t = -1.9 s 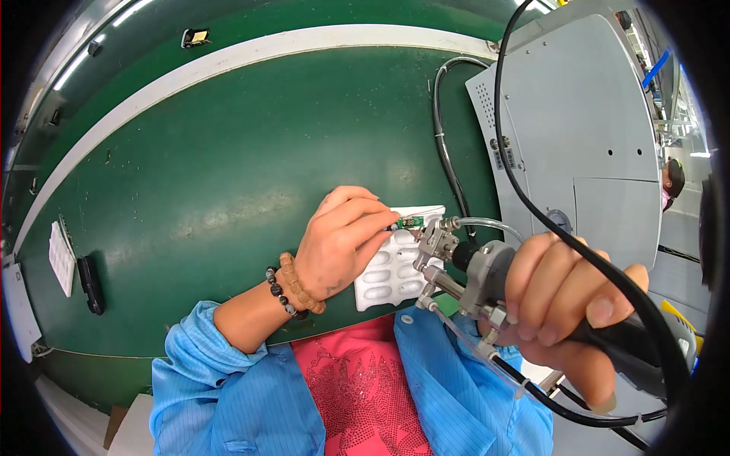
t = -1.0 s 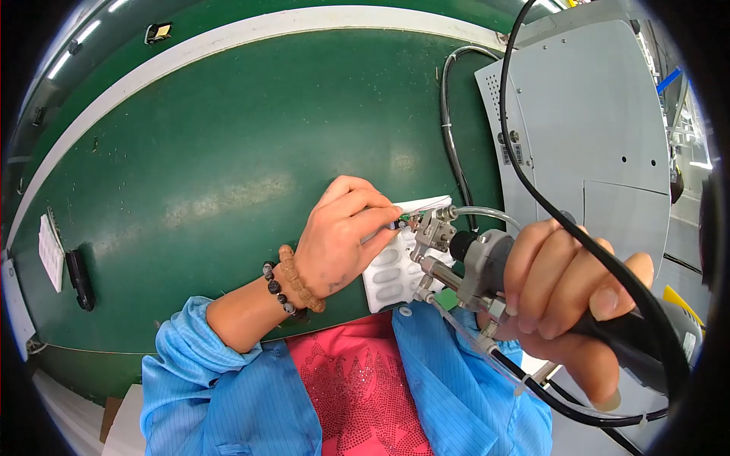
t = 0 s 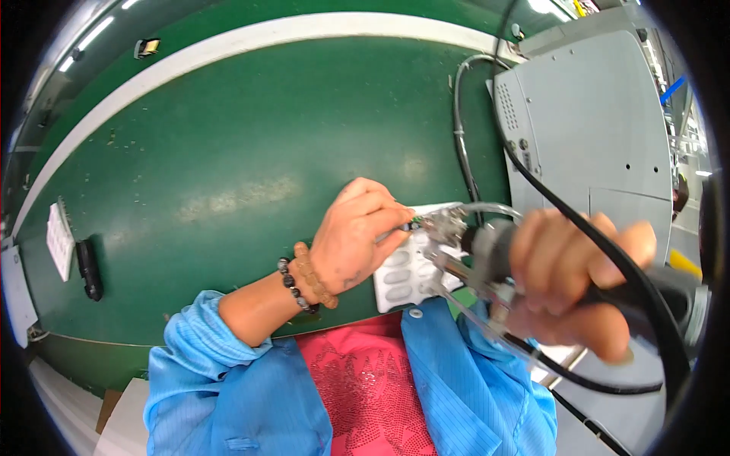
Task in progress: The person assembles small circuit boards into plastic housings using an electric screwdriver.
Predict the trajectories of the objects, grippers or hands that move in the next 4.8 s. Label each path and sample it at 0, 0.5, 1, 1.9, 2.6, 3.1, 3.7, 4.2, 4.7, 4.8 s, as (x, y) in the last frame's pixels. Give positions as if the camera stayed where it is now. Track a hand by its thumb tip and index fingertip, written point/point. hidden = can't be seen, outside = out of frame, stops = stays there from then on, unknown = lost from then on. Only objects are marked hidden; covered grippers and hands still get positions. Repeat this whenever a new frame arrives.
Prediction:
electric screwdriver: (542, 262) (577, 359) (573, 332) (576, 353) (556, 305) (542, 291) (535, 288) (592, 350) (585, 392) (586, 393)
small circuit board in housing: (415, 223) (287, 40) (144, 2) stops
small circuit board in housing: (147, 48) (147, 48) (130, 63) (422, 231) (418, 226) (414, 225) (416, 226) (422, 232) (384, 145) (320, 22)
left hand: (401, 237)/(410, 217) (305, 66)/(287, 57) (121, 80)/(126, 58) (398, 244)/(411, 218) (398, 237)/(410, 212) (397, 237)/(405, 212) (400, 237)/(409, 213) (402, 236)/(402, 214) (349, 144)/(338, 112) (295, 39)/(277, 24)
right hand: (610, 388)/(611, 274) (613, 436)/(626, 383) (621, 381)/(607, 357) (587, 425)/(599, 380) (602, 420)/(614, 316) (582, 414)/(602, 318) (582, 407)/(591, 310) (606, 446)/(635, 380) (573, 440)/(600, 395) (568, 437)/(596, 395)

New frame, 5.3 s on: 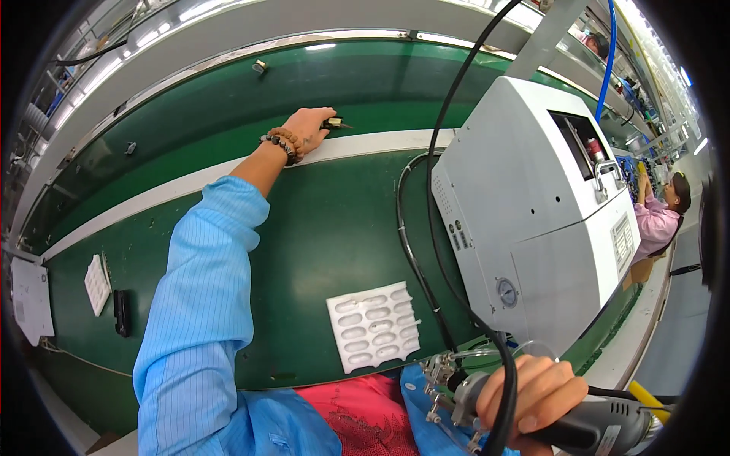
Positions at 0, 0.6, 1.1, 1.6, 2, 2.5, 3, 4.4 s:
electric screwdriver: (527, 410) (521, 374) (506, 402) (494, 380) (443, 342) (425, 330) (412, 327) (469, 427)
small circuit board in housing: (332, 122) (320, 234) (365, 314) (377, 304) (368, 306) (362, 303) (355, 304) (192, 140)
left hand: (327, 131)/(333, 114) (307, 250)/(303, 229) (348, 316)/(349, 298) (363, 311)/(370, 297) (362, 322)/(366, 304) (363, 324)/(369, 304) (362, 326)/(368, 306) (359, 382)/(367, 366)
right hand: outside/(537, 424) (512, 428)/(528, 381) outside/(523, 403) outside/(521, 386) (478, 442)/(474, 354) (452, 428)/(445, 339) (440, 419)/(433, 331) outside/(494, 444)

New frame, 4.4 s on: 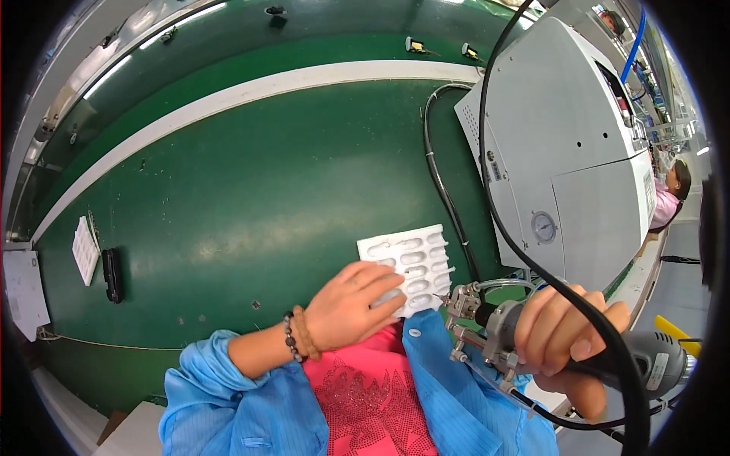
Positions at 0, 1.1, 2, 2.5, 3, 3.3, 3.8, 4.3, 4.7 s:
electric screwdriver: (555, 339) (523, 335) (526, 326) (534, 322) (532, 323) (521, 322) (530, 326) (553, 351) (548, 331)
white plastic tray with oval slots: (405, 271) (352, 253) (350, 261) stops
small circuit board in housing: (415, 46) (415, 46) (415, 46) (415, 46) (415, 46) (415, 46) (415, 46) (279, 52) (330, 86)
left hand: (392, 317)/(402, 299) (313, 248)/(318, 243) (307, 244)/(301, 237) (299, 248)/(297, 238) (146, 190)/(143, 192) (145, 205)/(143, 203) (168, 140)/(167, 133) (279, 68)/(287, 51) (305, 114)/(310, 92)
right hand: (577, 419)/(580, 352) (546, 425)/(549, 346) (544, 412)/(547, 334) (546, 408)/(554, 331) (543, 407)/(555, 331) (545, 411)/(545, 326) (537, 415)/(550, 333) (542, 423)/(567, 352) (555, 391)/(563, 356)

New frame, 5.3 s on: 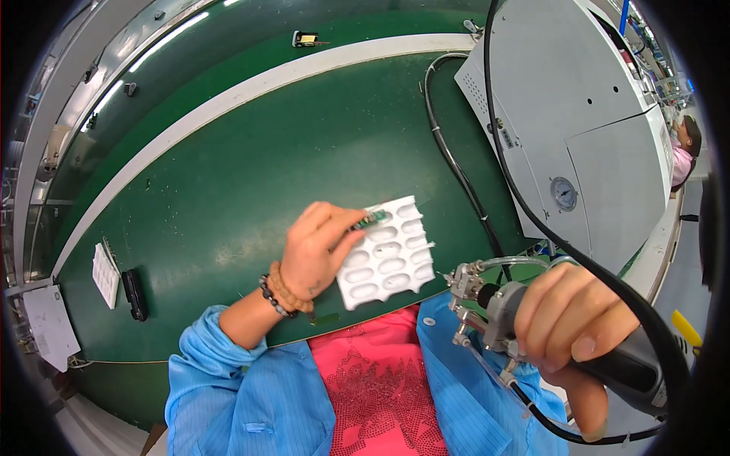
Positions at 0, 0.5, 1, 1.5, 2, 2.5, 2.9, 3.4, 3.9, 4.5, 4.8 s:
electric screwdriver: (559, 325) (486, 273) (386, 231) (316, 227) (601, 343) (568, 350) (570, 353) (563, 349) (489, 267) (431, 231) (420, 229)
small circuit board in housing: (370, 220) (379, 234) (354, 238) (334, 240) (323, 233) (145, 165) (85, 140) stops
small circuit board in housing: (305, 39) (305, 39) (305, 39) (305, 39) (305, 39) (305, 39) (187, 52) (364, 225) (384, 237) (375, 235) (368, 233)
left hand: (359, 238)/(361, 215) (377, 251)/(371, 231) (365, 260)/(363, 237) (359, 264)/(355, 240) (357, 257)/(346, 234) (183, 76)/(176, 68) (214, 80)/(216, 64) (346, 248)/(352, 220) (367, 255)/(368, 230) stops
right hand: (568, 418)/(577, 357) (540, 429)/(535, 290) (468, 452)/(423, 190) (324, 432)/(312, 219) unknown

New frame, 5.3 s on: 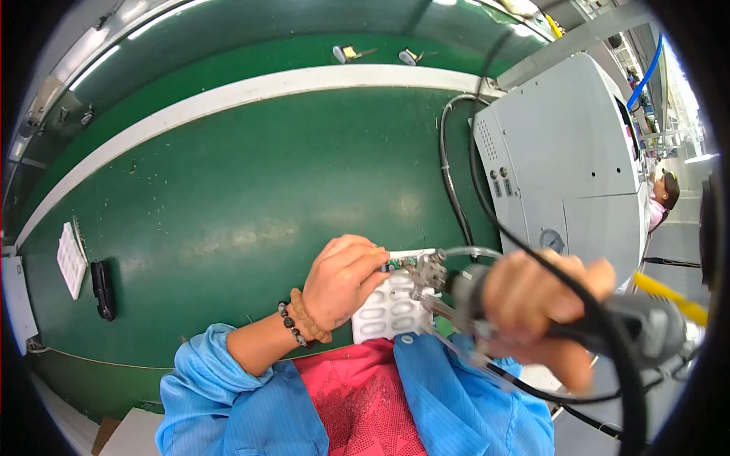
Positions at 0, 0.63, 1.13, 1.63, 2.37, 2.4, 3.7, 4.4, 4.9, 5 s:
electric screwdriver: (534, 306) (576, 344) (582, 333) (566, 324) (510, 288) (510, 289) (569, 349) (568, 338) (560, 344) (558, 341)
small circuit board in housing: (399, 263) (245, 11) (245, 11) (245, 11) (245, 11) (245, 11) (245, 11) hidden hidden hidden
small circuit board in housing: (344, 54) (344, 54) (343, 39) (414, 267) hidden hidden (243, 63) (101, 67) stops
small circuit board in housing: (408, 57) (408, 57) (408, 57) (408, 57) (408, 57) (408, 57) (408, 57) (316, 79) (417, 259) (415, 258)
left hand: (383, 278)/(386, 257) (272, 63)/(264, 42) (310, 64)/(304, 54) (382, 278)/(391, 260) unknown
right hand: (551, 406)/(563, 316) (579, 394)/(589, 354) (591, 402)/(596, 338) (590, 387)/(595, 340) (557, 394)/(554, 295) (555, 394)/(551, 294) (567, 415)/(583, 356) (576, 415)/(584, 353) (570, 422)/(580, 359) (571, 419)/(580, 356)

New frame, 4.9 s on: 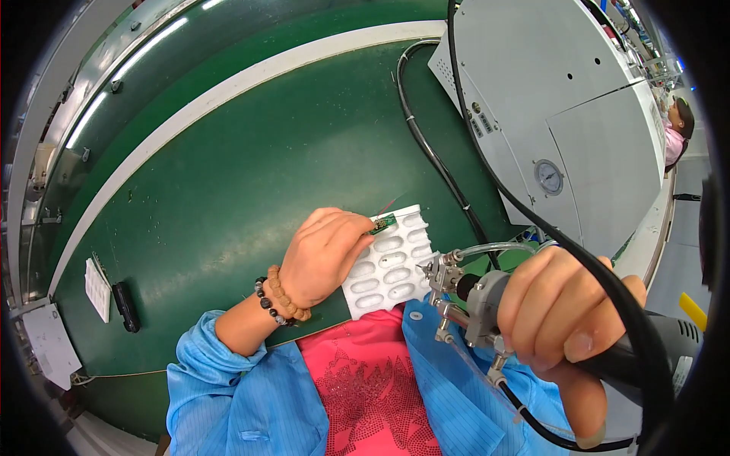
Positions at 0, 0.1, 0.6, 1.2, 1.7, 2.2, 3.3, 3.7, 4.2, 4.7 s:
electric screwdriver: (547, 319) (544, 314) (528, 296) (401, 257) (366, 262) (582, 373) (608, 293) (595, 316) (560, 353) (470, 267)
small circuit board in housing: (382, 223) (381, 223) (385, 230) (369, 248) (364, 248) (358, 216) (157, 110) stops
small circuit board in housing: hidden hidden (429, 7) (429, 7) (429, 7) (429, 7) (375, 10) (346, 118) (380, 234) (384, 233)
left hand: (367, 243)/(372, 228) (368, 241)/(368, 225) (365, 251)/(369, 237) (363, 265)/(358, 238) (359, 264)/(351, 238) (340, 241)/(332, 220) (366, 21)/(366, 10) (331, 135)/(330, 115) (360, 254)/(366, 233) (365, 252)/(362, 231)
right hand: (560, 440)/(578, 345) (561, 437)/(578, 340) (557, 421)/(568, 319) outside/(436, 259) outside/(412, 275) unknown

